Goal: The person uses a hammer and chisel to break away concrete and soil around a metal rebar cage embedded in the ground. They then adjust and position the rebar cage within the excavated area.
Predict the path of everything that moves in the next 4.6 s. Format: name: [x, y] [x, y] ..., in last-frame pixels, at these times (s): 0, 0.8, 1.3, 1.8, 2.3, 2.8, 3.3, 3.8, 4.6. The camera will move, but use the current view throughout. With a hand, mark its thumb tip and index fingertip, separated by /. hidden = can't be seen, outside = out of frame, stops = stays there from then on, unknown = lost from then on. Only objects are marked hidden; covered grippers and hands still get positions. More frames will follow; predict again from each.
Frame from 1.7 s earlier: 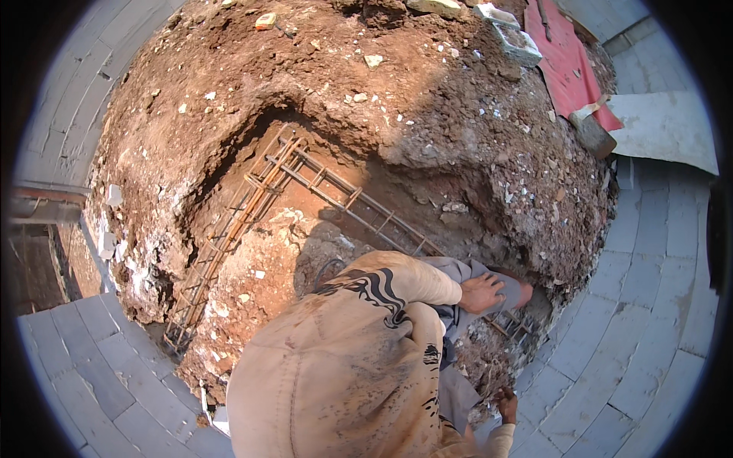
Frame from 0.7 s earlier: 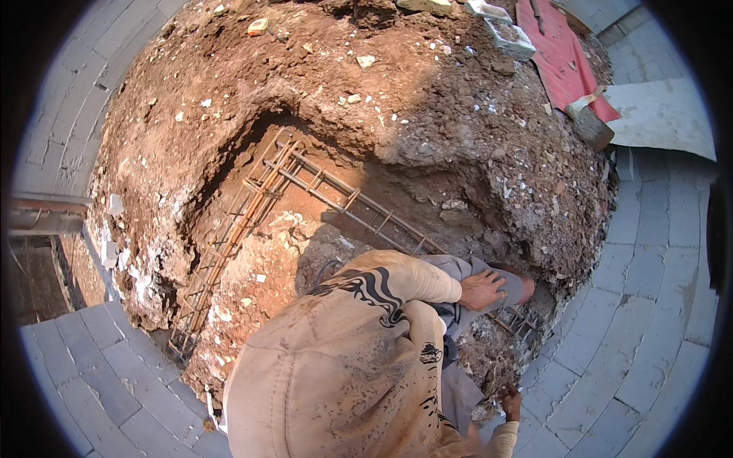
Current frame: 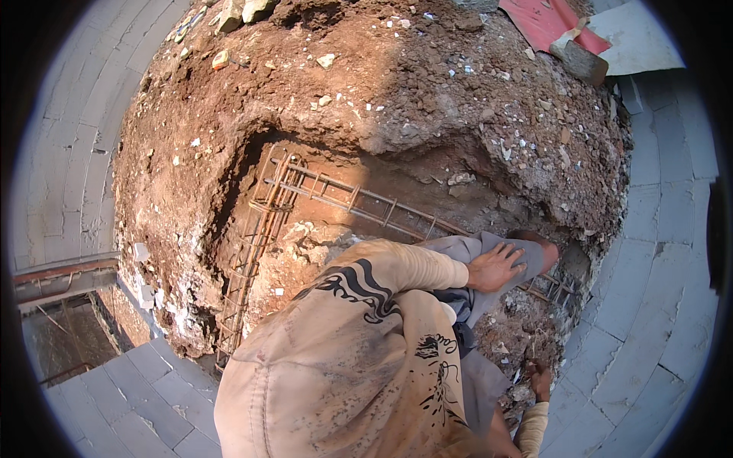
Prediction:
left hand: [501, 278]/[524, 265] [502, 281]/[524, 267] [503, 277]/[527, 266] [500, 272]/[522, 262] [498, 273]/[519, 263] [384, 208]/[384, 195] [367, 225]/[358, 208] [353, 211]/[352, 209] [353, 211]/[351, 212]
right hand: [531, 363]/[531, 361] [522, 372]/[523, 368] [520, 367]/[524, 364] [518, 363]/[522, 359] [518, 363]/[521, 361] [530, 376]/[531, 374] [557, 394]/[557, 393] [551, 400]/[551, 398] [551, 402]/[551, 400]

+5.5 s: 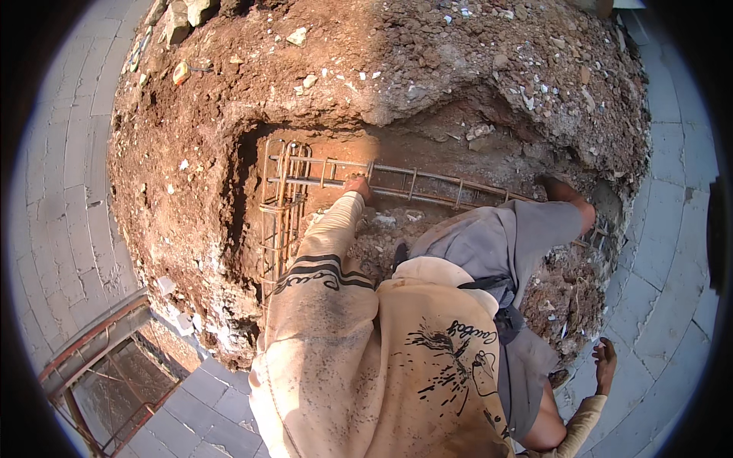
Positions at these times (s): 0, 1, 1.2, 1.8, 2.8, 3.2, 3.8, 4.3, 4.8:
long rusty rebar cage: [424, 187] [566, 239] stops
left hand: [369, 190]/[362, 185] [553, 255]/[558, 244] [553, 251]/[558, 241] [559, 253]/[563, 245] [586, 336]/[599, 339] [525, 266]/[528, 261] stops
right hand: [601, 344]/[602, 339] [585, 337]/[584, 331] [582, 336]/[581, 329] [579, 342]/[579, 335] [587, 335]/[589, 328] [591, 336]/[597, 324] [596, 335]/[599, 327] [597, 333]/[604, 324] [596, 334]/[606, 323]

